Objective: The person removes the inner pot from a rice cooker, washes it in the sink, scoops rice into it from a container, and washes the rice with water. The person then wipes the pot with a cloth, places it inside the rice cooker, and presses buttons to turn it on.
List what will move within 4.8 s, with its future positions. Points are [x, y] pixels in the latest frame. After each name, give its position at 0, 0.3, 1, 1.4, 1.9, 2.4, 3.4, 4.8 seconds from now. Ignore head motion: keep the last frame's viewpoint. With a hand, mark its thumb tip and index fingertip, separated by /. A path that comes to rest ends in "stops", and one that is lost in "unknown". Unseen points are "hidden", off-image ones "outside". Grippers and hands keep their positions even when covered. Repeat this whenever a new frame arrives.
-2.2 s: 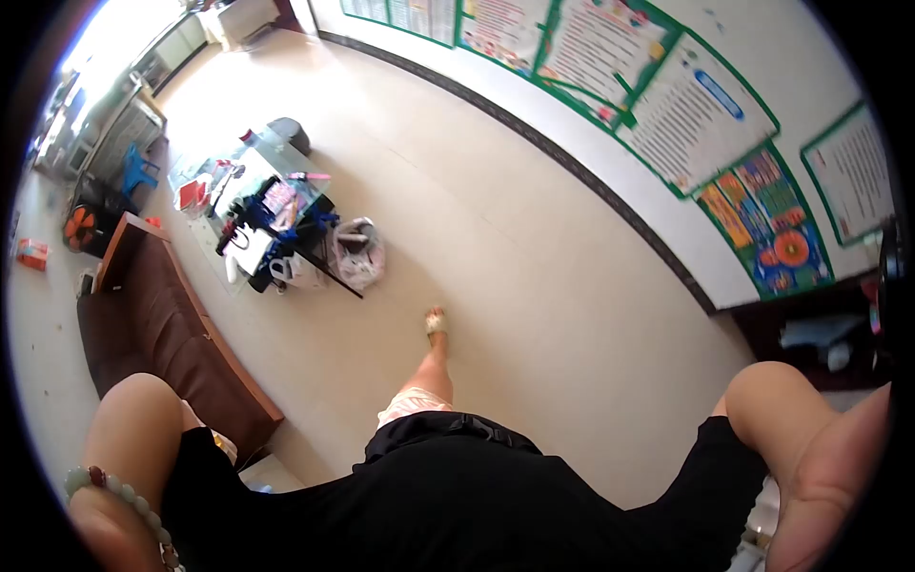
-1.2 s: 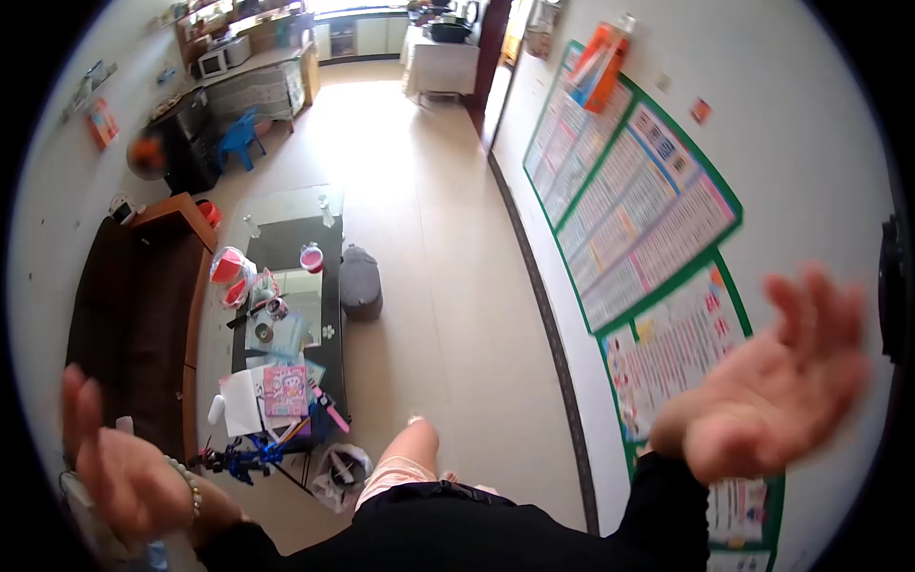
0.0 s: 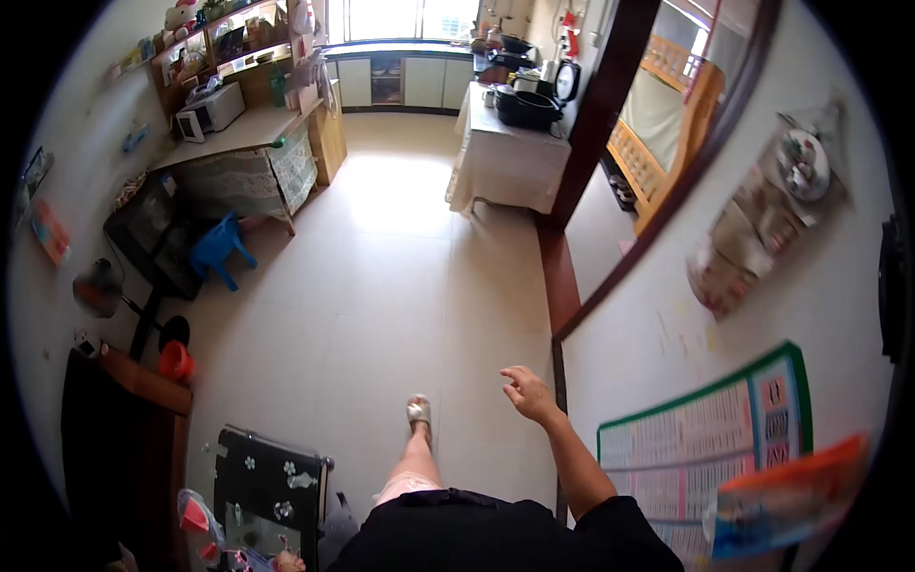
black inner pot: [532, 100] [532, 100] [532, 100] [532, 100] [533, 100] [534, 101] [426, 63] [348, 49]
left hand: [299, 516]/[300, 517] [333, 372]/[333, 375] [401, 172]/[402, 174] [453, 86]/[454, 87] [517, 84]/[519, 85] [525, 90]/[524, 90] [410, 55]/[407, 56] [342, 54]/[343, 54]
right hand: [508, 389]/[507, 374] [513, 293]/[513, 287] [509, 128]/[508, 128] [528, 104]/[527, 104] [545, 106]/[548, 109] [544, 102]/[547, 105] [444, 63]/[447, 63] [356, 41]/[357, 42]

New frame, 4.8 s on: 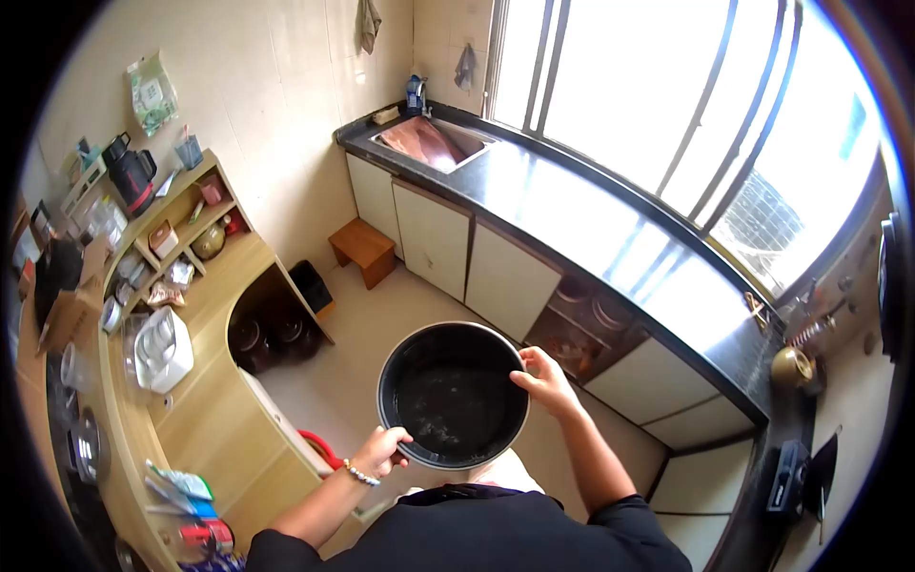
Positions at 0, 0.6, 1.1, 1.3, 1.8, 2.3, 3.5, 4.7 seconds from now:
black inner pot: [453, 395] [494, 200] [522, 169] [527, 168] stops
reddish wooden cutting board: [422, 143] [422, 143] [422, 143] [422, 143] [422, 143] [422, 143] [422, 143] [422, 167]
left hand: [408, 435]/[408, 440] [412, 188]/[417, 192] [385, 126]/[387, 134] [385, 127]/[388, 132] [404, 107]/[407, 108] [427, 109]/[432, 107] [423, 140]/[434, 136] [407, 119]/[408, 115]
right hand: [511, 375]/[516, 359] [514, 213]/[510, 216] [518, 183]/[516, 184] [521, 181]/[519, 181] [521, 178]/[518, 178] [472, 158]/[467, 160] [458, 153]/[455, 157] [449, 180]/[449, 183]

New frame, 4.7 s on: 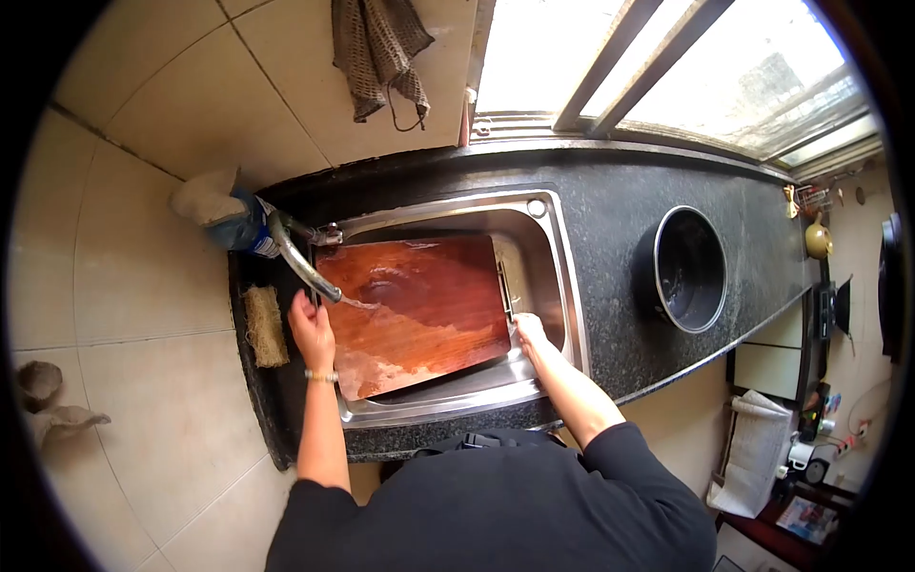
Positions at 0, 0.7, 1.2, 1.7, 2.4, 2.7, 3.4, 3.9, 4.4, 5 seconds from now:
reddish wooden cutting board: [415, 313] [417, 314] [405, 350] [439, 367] [565, 309] [715, 240] [740, 238] [755, 234] [764, 236] [762, 231]
left hand: [324, 307]/[310, 292] [338, 334]/[321, 311] [303, 375]/[312, 359] [303, 407]/[329, 396] [454, 421]/[467, 388] [744, 264]/[735, 235] [752, 225]/[749, 218] [760, 234]/[754, 228] [710, 230]/[711, 210] [653, 282]/[651, 278]
right hand: [510, 315]/[509, 316] [519, 301]/[517, 317] [518, 320]/[518, 335] [567, 325]/[569, 344] [701, 285]/[690, 274] [784, 278]/[776, 269] [779, 284]/[777, 282] [762, 263]/[759, 260] [769, 265]/[763, 273] [726, 282]/[728, 281]

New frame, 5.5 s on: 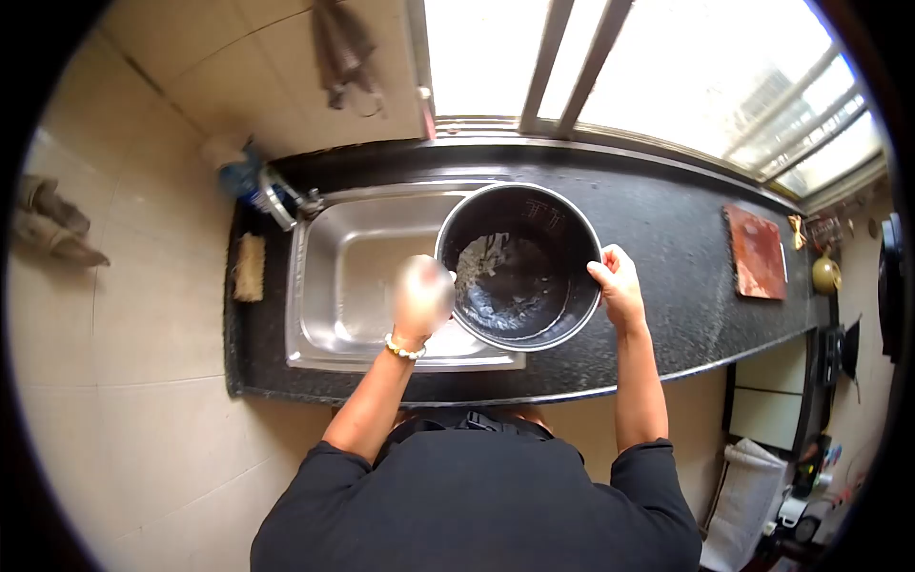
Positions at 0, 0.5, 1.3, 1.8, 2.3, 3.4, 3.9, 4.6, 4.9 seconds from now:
black inner pot: [518, 266] [384, 283] [375, 282] [386, 286] [405, 293] stops
beige loofah scrubber: [249, 267] [249, 267] [252, 262] [387, 288] [381, 317] [424, 287] [389, 318] [421, 304] [409, 280]
left hand: [446, 276]/[441, 279] [337, 302]/[336, 302] [252, 278]/[241, 260] [347, 313]/[342, 307] [370, 316]/[378, 324] [358, 289]/[349, 285] [367, 302]/[377, 304] [369, 309]/[368, 305] [375, 316]/[375, 312]
right hand: [589, 263]/[598, 265] [425, 273]/[434, 274] [404, 265]/[405, 255] [389, 290]/[390, 285] [380, 327]/[381, 328] [428, 298]/[428, 294] [396, 317]/[396, 317] [420, 303]/[422, 304] [381, 290]/[380, 273]

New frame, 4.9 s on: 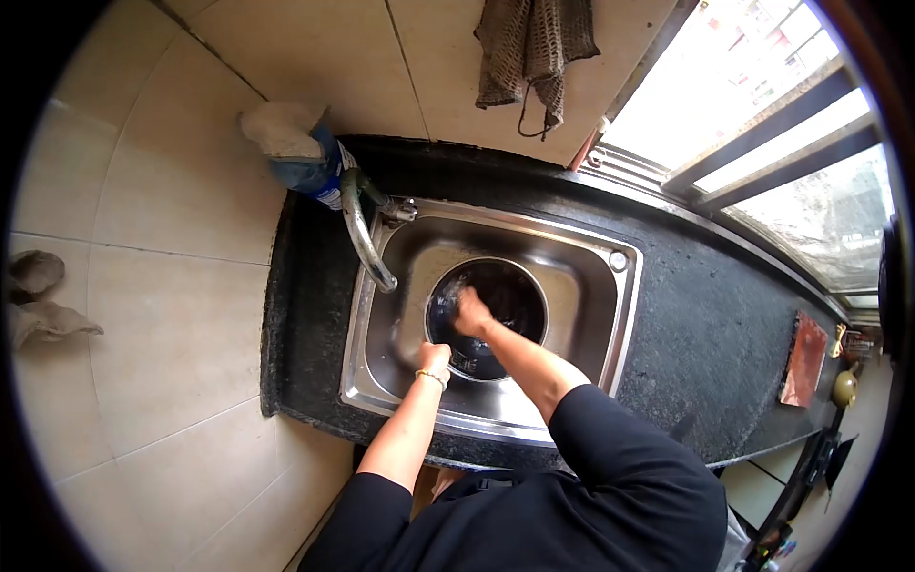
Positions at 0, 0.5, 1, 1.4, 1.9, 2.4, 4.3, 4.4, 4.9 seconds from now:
black inner pot: [486, 317] [489, 313] [495, 313] [497, 298] [501, 300] [489, 328] [423, 347] [424, 350] [449, 354]
beige loofah scrubber: [492, 314] [480, 265] [476, 341] [457, 306] [455, 308] [522, 346] [557, 343] [552, 311] [676, 282]
left hand: [446, 349]/[446, 343] [450, 345]/[450, 339] [450, 328]/[447, 323] [473, 344]/[478, 341] [466, 336]/[468, 332] [453, 352]/[441, 309] [386, 400]/[387, 396] [387, 401]/[387, 402] [405, 402]/[409, 400]
right hand: [459, 320]/[460, 297] [494, 289]/[494, 286] [486, 353]/[485, 347] [460, 329]/[452, 314] [454, 324]/[449, 306] [521, 333]/[517, 338] [561, 352]/[554, 342] [576, 333]/[570, 317] [544, 370]/[544, 357]

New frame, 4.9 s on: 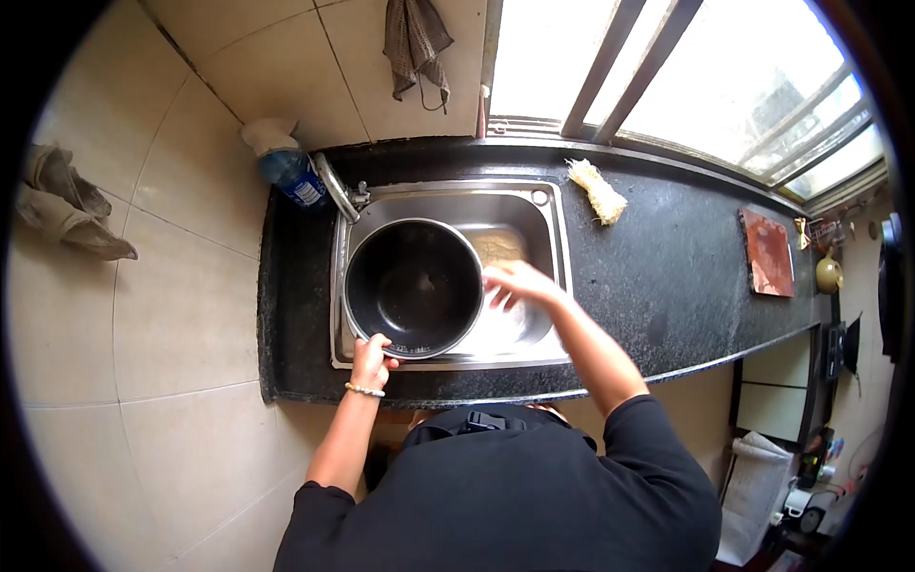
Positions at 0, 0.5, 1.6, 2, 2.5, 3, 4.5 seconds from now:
black inner pot: [413, 287] [446, 283] [409, 296] [486, 306] [728, 388] [791, 405] [796, 381]
pale cabinet door with dark frame: [771, 410] [771, 410] [771, 410] [771, 410] [771, 410] [771, 410] [751, 450]
left hand: [385, 339]/[389, 336] [393, 337]/[380, 295] [382, 356]/[390, 364] [458, 373]/[462, 383] [700, 411]/[701, 413] [783, 398]/[781, 401] [794, 388]/[791, 390]
right hand: [490, 272]/[491, 270] [467, 289]/[454, 283] [491, 315]/[491, 303] [627, 323]/[620, 324] [741, 434]/[748, 418] [805, 415]/[808, 408] [785, 458]/[785, 461]

